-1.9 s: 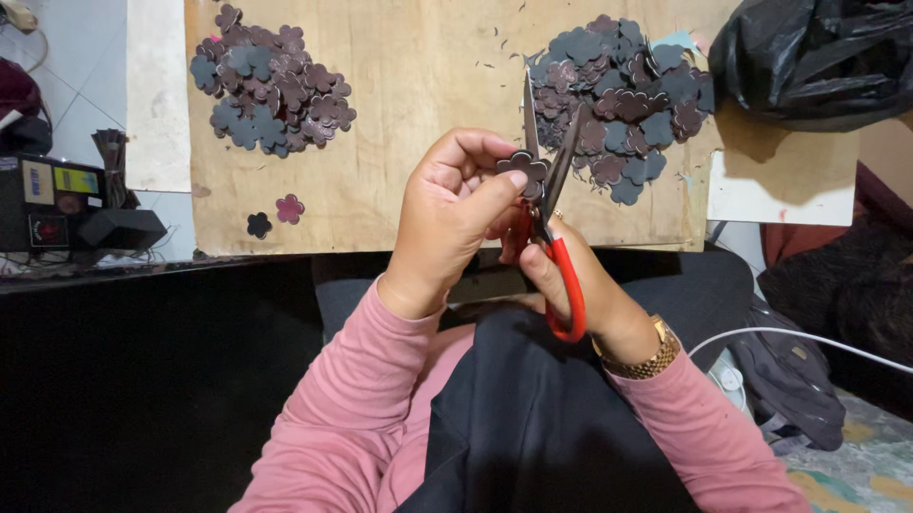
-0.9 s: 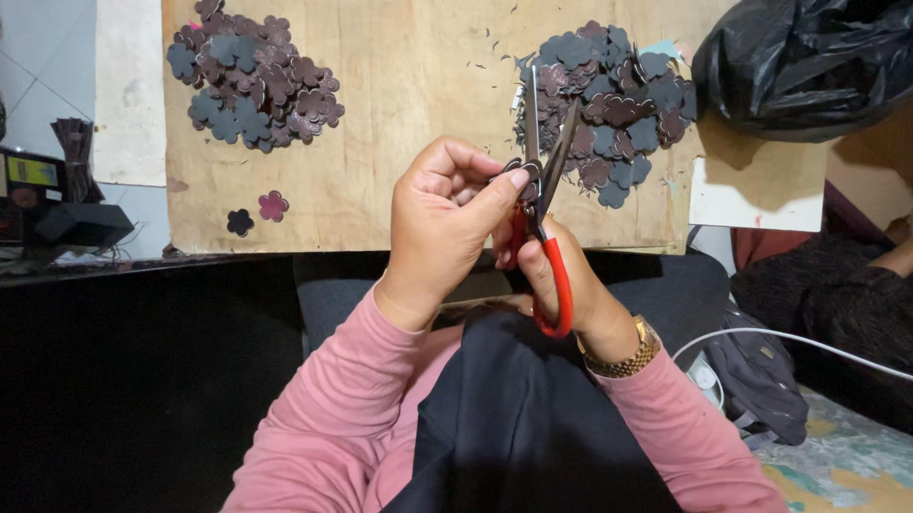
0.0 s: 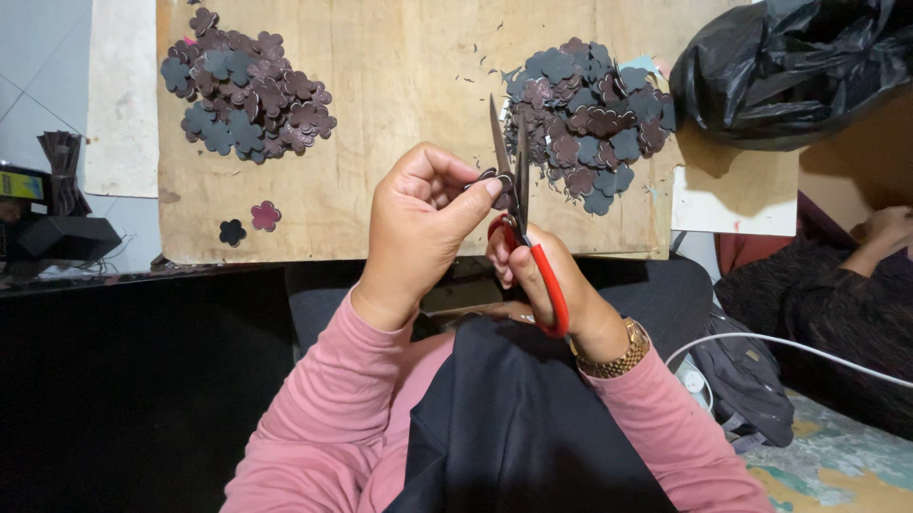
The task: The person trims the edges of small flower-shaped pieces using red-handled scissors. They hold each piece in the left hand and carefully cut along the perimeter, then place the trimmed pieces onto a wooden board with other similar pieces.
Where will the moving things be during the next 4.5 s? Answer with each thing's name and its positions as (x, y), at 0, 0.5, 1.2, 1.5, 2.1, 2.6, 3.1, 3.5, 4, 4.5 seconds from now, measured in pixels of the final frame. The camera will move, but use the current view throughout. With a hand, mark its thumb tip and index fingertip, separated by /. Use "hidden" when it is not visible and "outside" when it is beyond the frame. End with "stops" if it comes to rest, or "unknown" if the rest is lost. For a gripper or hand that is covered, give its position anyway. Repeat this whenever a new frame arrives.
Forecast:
dark brown flower-shaped piece: (494, 190) (484, 184) (481, 174) (483, 174) (483, 174) (484, 167) (481, 165) (487, 172) (486, 170) (480, 169)
left hand: (489, 188)/(471, 180) (481, 181)/(471, 168) (488, 179)/(472, 143) (490, 180)/(473, 141) (489, 185)/(472, 145) (487, 178)/(466, 138) (484, 176)/(462, 137) (489, 182)/(468, 141) (486, 183)/(463, 141) (480, 180)/(460, 139)

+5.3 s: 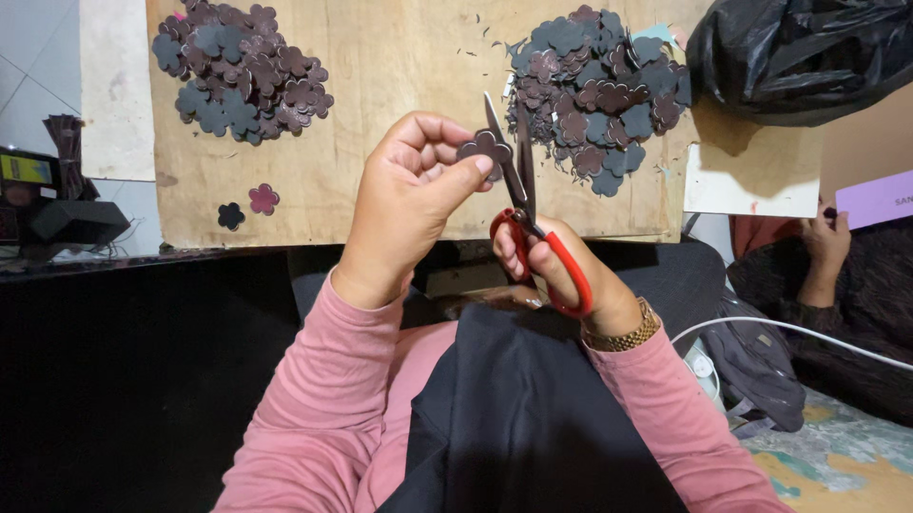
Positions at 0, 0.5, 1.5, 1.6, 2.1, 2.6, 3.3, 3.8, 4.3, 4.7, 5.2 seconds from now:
dark brown flower-shaped piece: (485, 152) (484, 152) (462, 142) (467, 139) (467, 126) (474, 125) (497, 158) (508, 171) (517, 174) (525, 172) (529, 170)
left hand: (482, 161)/(468, 136) (477, 151)/(472, 140) (478, 144)/(480, 129) (465, 131)/(482, 127) (441, 133)/(469, 111) (470, 138)/(462, 135) (488, 159)/(489, 141) (498, 163)/(491, 157) (510, 166)/(502, 162) (519, 166)/(508, 169) (521, 165)/(512, 169)
right hand: (543, 250)/(504, 253) (531, 235)/(506, 245) (513, 243)/(496, 247) (514, 243)/(496, 246) (522, 227)/(501, 237) (514, 234)/(501, 240) (509, 242)/(494, 244) (515, 243)/(492, 239) (518, 249)/(497, 238) (534, 250)/(499, 237) (531, 241)/(499, 231)

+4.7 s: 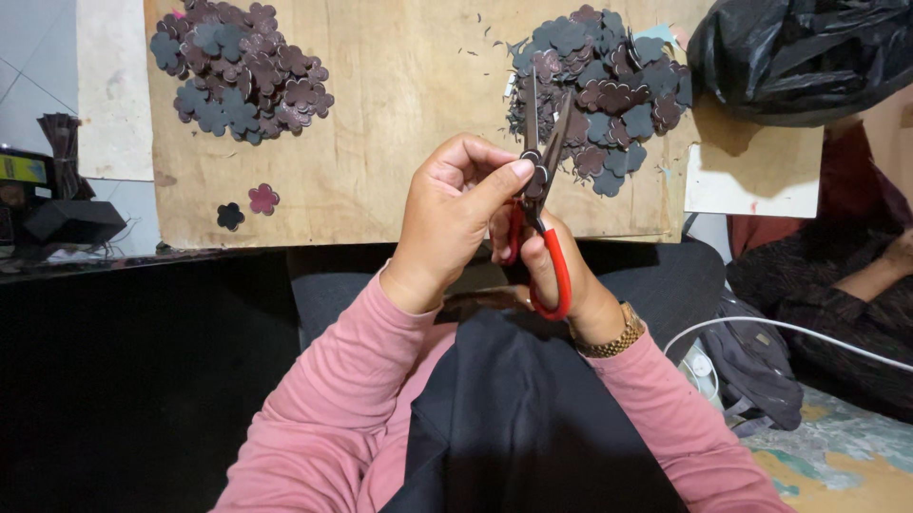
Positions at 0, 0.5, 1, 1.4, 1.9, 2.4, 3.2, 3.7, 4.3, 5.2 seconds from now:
red-handled scissors: (532, 208) (533, 207) (532, 204) (531, 203) (545, 192) (540, 195) (523, 212) stops
dark brown flower-shaped piece: (528, 172) (532, 171) (530, 169) (524, 167) (504, 159) (498, 159) (481, 152) (490, 158) (495, 159) (484, 159)
left hand: (521, 167)/(511, 169) (524, 166)/(515, 170) (521, 164)/(513, 168) (518, 160)/(509, 154) (506, 168)/(498, 137) (495, 164)/(491, 151) (488, 162)/(496, 145) (495, 168)/(490, 155) (501, 169)/(489, 159) (488, 172)/(477, 153)
right hand: (536, 251)/(501, 237) (534, 242)/(501, 231) (530, 235)/(502, 235) (528, 235)/(508, 238) (544, 223)/(517, 227) (544, 228)/(509, 229) (522, 248)/(491, 231) (519, 255)/(489, 215) (521, 245)/(493, 220) (516, 248)/(503, 244)

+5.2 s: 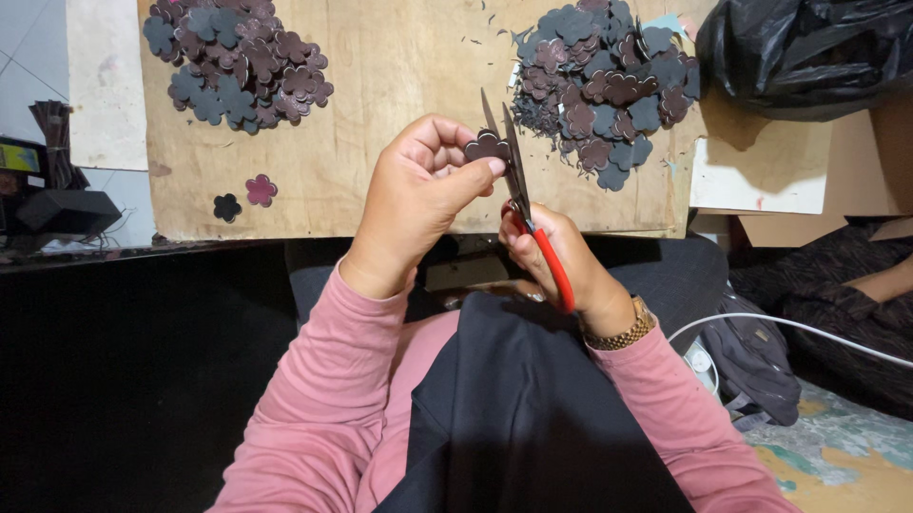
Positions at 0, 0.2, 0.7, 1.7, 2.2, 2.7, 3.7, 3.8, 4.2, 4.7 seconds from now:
dark brown flower-shaped piece: (488, 151) (484, 151) (490, 149) (519, 175) (516, 176) (515, 172) (507, 168) (504, 166) (490, 155) (500, 164)
left hand: (492, 165)/(480, 145) (491, 162)/(483, 149) (486, 154)/(487, 141) (518, 170)/(512, 168) (514, 171)/(506, 169) (511, 167)/(506, 161) (507, 167)/(505, 154) (506, 164)/(503, 153) (500, 158)/(500, 146) (511, 162)/(507, 158)
right hand: (519, 242)/(505, 238) (514, 242)/(504, 233) (541, 237)/(505, 229) (542, 241)/(497, 211) (535, 242)/(503, 233) (526, 233)/(494, 199) (528, 236)/(504, 228) (524, 233)/(509, 235) (520, 239)/(502, 234) (528, 242)/(491, 209)

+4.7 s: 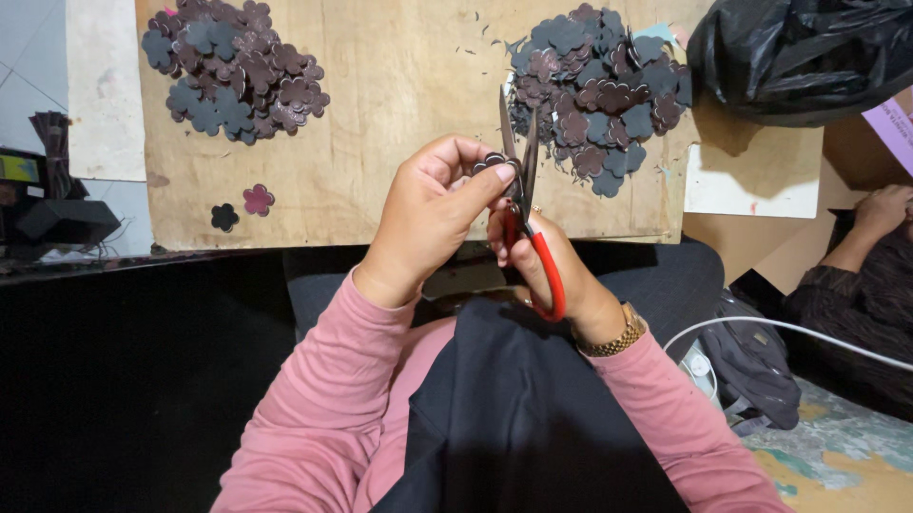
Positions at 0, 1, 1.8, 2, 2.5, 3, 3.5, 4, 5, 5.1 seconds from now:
dark brown flower-shaped piece: (495, 172) (487, 169) (482, 163) stops
left hand: (506, 170)/(502, 166) (497, 171)/(495, 164) (490, 177)/(482, 154) (490, 169)/(480, 155) (491, 166)/(482, 157) (493, 168)/(483, 160) (485, 164)/(478, 132) (481, 162)/(462, 121) (488, 168)/(462, 119) (487, 169)/(461, 119)
right hand: (524, 249)/(487, 216) (516, 242)/(497, 246) (518, 246)/(504, 253) stops

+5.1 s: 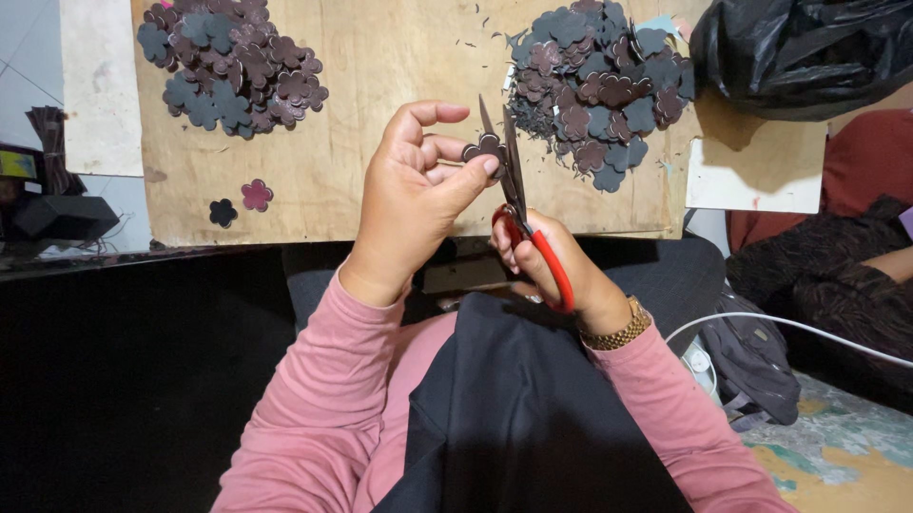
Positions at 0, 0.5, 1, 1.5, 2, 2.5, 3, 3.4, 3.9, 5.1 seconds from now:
dark brown flower-shaped piece: (485, 154) (487, 157) (488, 159) (493, 164) (495, 165) (493, 158) (473, 138) (470, 135) (479, 146) (479, 142)
left hand: (488, 164)/(462, 113) (490, 165)/(462, 111) (489, 164)/(470, 116) (494, 171)/(471, 121) (495, 169)/(480, 124) (482, 161)/(471, 119) (475, 156)/(454, 105) (470, 145)/(466, 119) (472, 162)/(454, 117) (466, 158)/(461, 141)
right hand: (523, 249)/(502, 249) (520, 247)/(500, 240) (518, 249)/(501, 235) (520, 251)/(501, 236) (520, 248)/(503, 232) (536, 251)/(494, 245) (534, 242)/(495, 220) (520, 249)/(488, 215) (499, 257)/(475, 204) (521, 249)/(482, 203)

